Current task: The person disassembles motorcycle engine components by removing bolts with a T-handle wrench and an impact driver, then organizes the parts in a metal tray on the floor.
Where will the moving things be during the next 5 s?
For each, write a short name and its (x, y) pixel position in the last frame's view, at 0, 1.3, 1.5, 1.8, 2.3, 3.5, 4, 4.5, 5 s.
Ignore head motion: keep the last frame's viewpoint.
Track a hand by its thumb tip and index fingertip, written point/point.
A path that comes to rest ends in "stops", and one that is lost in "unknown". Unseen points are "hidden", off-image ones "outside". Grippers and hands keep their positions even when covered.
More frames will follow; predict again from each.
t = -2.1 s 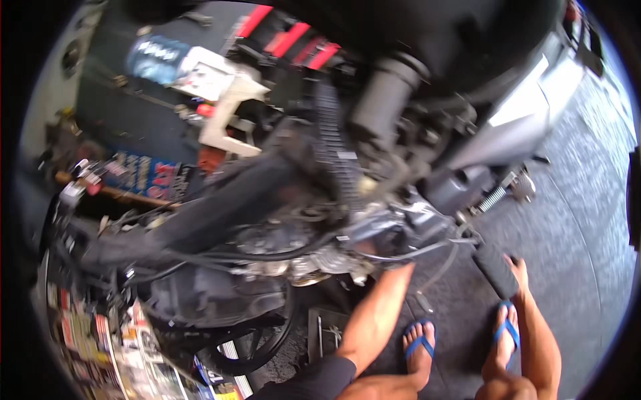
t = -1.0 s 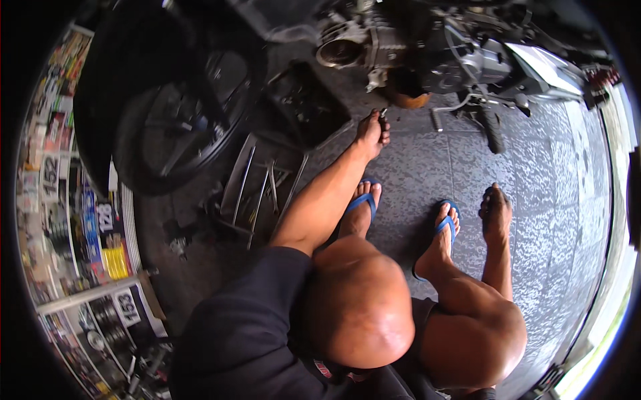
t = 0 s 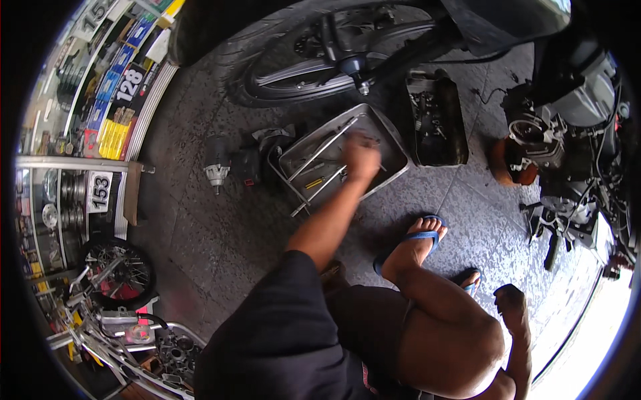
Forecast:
grey cloth rag: (272, 136) (569, 251) (559, 242) (558, 206) (480, 182) (320, 151) stops
long steel T-handle wrench: (319, 190) (319, 190) (319, 190) (319, 190) (319, 190) (319, 190) (359, 201) (436, 167) (472, 200)
black motorcycle front wheel with fender: (343, 58) (343, 58) (343, 58) (343, 58) (343, 58) (343, 58) (343, 58) (343, 58) (331, 38)
left hand: (363, 139)/(360, 136) (578, 244)/(575, 237) (555, 260)/(566, 247) (555, 245)/(561, 220) (477, 165)/(472, 162) (332, 172)/(328, 168) (318, 169)/(310, 172) (341, 136)/(316, 117) (226, 18)/(224, 28)
right hand: (502, 289)/(498, 294) (576, 273)/(567, 254) (568, 240)/(568, 221) (550, 219)/(555, 203) (481, 202)/(481, 198) (371, 202)/(372, 199) (383, 185)/(383, 180) (455, 153)/(430, 155) (474, 177)/(454, 187)

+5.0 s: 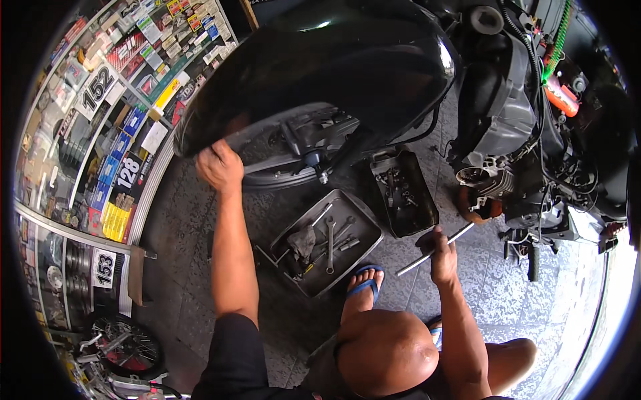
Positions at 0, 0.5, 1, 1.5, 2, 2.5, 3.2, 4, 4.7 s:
long steel T-handle wrench: (435, 250) (411, 210) (438, 170) (430, 170) (431, 151) (418, 147) (432, 160) (433, 158) (441, 154)
black motorcycle front wheel with fender: (301, 142) (310, 122) (321, 127) stops
left hand: (218, 134)/(218, 140) (209, 76)/(208, 76) (265, 141)/(258, 139) (334, 182)/(336, 177) (384, 167)/(378, 145) (382, 161)/(375, 148) (376, 150)/(368, 150) (374, 157)/(379, 170) (334, 145)/(373, 145)
right hand: (436, 230)/(422, 243) (353, 223)/(368, 220) (360, 183)/(375, 190) (357, 187)/(370, 185) (368, 150)/(378, 141) (364, 137)/(371, 141) (360, 125)/(361, 132) (359, 134)/(357, 141) (424, 167)/(410, 169)

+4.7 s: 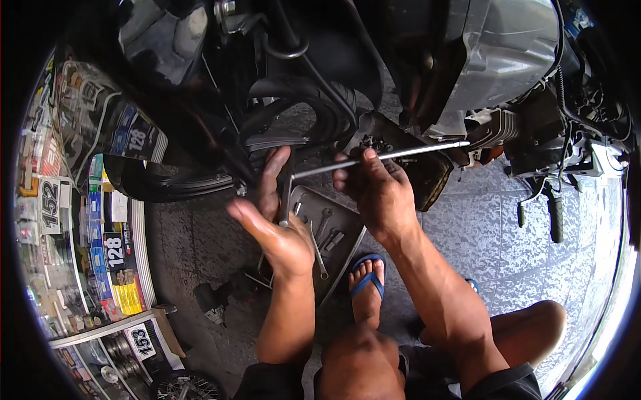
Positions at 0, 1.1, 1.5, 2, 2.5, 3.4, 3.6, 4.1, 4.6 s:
long steel T-handle wrench: (376, 158) (384, 167) (388, 166) (384, 163) (377, 166) (381, 167) (384, 165) (385, 166) (375, 165)
left hand: (221, 196)/(289, 149) (186, 210)/(276, 189) (221, 306)/(322, 309) (229, 393)/(304, 353) outside/(286, 370) (274, 343)/(296, 319) (266, 280)/(276, 274) (329, 239)/(332, 234) (321, 185)/(334, 167)
right hand: (375, 148)/(357, 154) (385, 153)/(368, 161) (393, 161)/(380, 156) (381, 151)/(364, 158) (368, 156)/(361, 168) (368, 167)/(357, 170) (373, 163)/(362, 166) (375, 163)/(364, 164) (373, 159)/(365, 160)

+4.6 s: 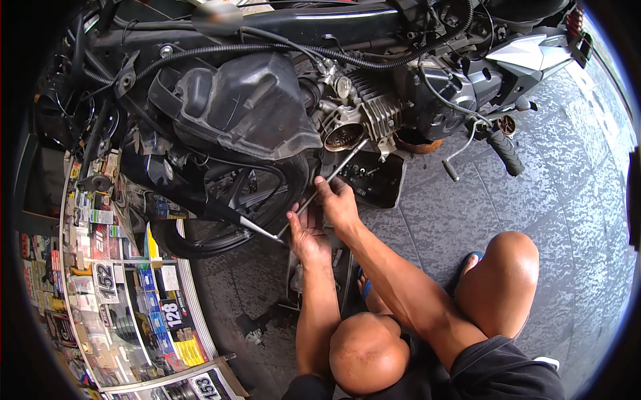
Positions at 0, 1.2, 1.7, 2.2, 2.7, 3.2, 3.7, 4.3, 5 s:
long steel T-handle wrench: (322, 188) (314, 185) (309, 176) (307, 166) (306, 167) (302, 170) (296, 170) (304, 174) (311, 170)
left hand: (285, 215)/(296, 200) (279, 206)/(293, 194) (275, 194)/(292, 183) (291, 203)/(294, 199) (246, 197)/(255, 187) (249, 193)/(257, 196) (246, 192)/(252, 191) (260, 190)/(264, 187) (262, 185)/(272, 189)
right hand: (316, 185)/(315, 187) (322, 171)/(319, 171) (319, 158)/(316, 159) (323, 151)/(316, 151) (326, 152)/(317, 150) (239, 234)/(218, 205) (229, 223)/(222, 196) (237, 213)/(242, 202) (285, 179)/(292, 188)

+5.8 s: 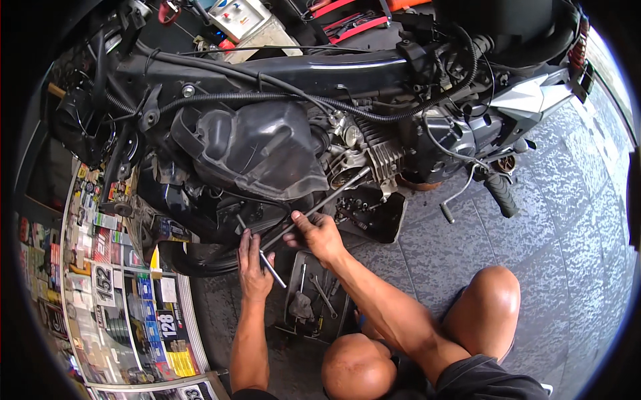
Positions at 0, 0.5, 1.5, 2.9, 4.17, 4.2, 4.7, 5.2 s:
long steel T-handle wrench: (316, 209) (306, 216) (309, 212) (311, 212) (315, 216) (315, 218) (300, 268) (317, 290)
left hand: (272, 254)/(257, 234) (233, 247)/(267, 273) (247, 390)/(274, 376) (328, 375)/(354, 369) (298, 345)/(322, 348) (297, 345)/(321, 347) (301, 293)/(298, 298) (317, 314)/(315, 317)
right hand: (296, 211)/(290, 223) (279, 227)/(277, 230) (288, 213)/(285, 221) (301, 207)/(292, 217) (305, 208)/(301, 224) (308, 206)/(303, 225) (350, 189)/(342, 201) (379, 151)/(372, 153)

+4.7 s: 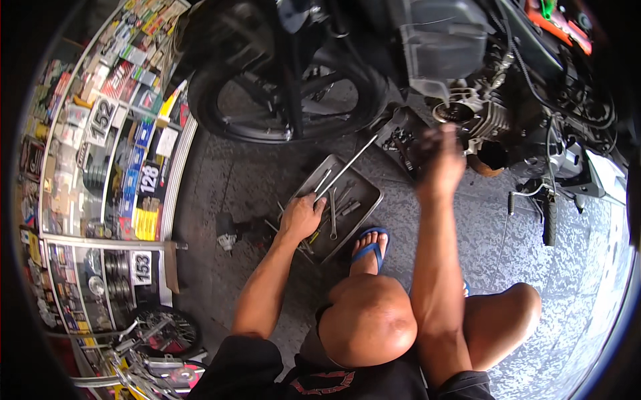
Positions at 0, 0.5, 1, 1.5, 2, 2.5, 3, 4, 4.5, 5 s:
long steel T-handle wrench: (340, 173) (333, 204) (333, 210) stops
steel T-handle wrench with thick socket: (319, 185) (319, 185) (319, 185) (319, 185) (319, 185) (319, 185) (319, 185) (308, 199) (289, 193) (456, 178)
long steel engine bolt: hidden hidden hidden (464, 125) (458, 115) (440, 147) hidden hidden hidden hidden
long steel engine bolt: hidden hidden hidden hidden hidden hidden (465, 141) (423, 149) (426, 162) hidden
left hand: (325, 199)/(315, 202) (317, 228)/(313, 230) (308, 226)/(303, 225) (307, 224)/(303, 224) (307, 226)/(303, 225) (304, 226)/(300, 225) (307, 220)/(295, 206) (298, 216)/(290, 217) (295, 199)/(303, 211) (380, 205)/(394, 217)
right hand: (452, 127)/(434, 132) (490, 114)/(483, 111) (487, 120)/(480, 125) (480, 116)/(473, 119) (441, 107)/(435, 111) (444, 136)/(435, 143) (470, 129)/(466, 137) (415, 134)/(408, 145) (336, 246)/(342, 246) (502, 166)/(498, 159)

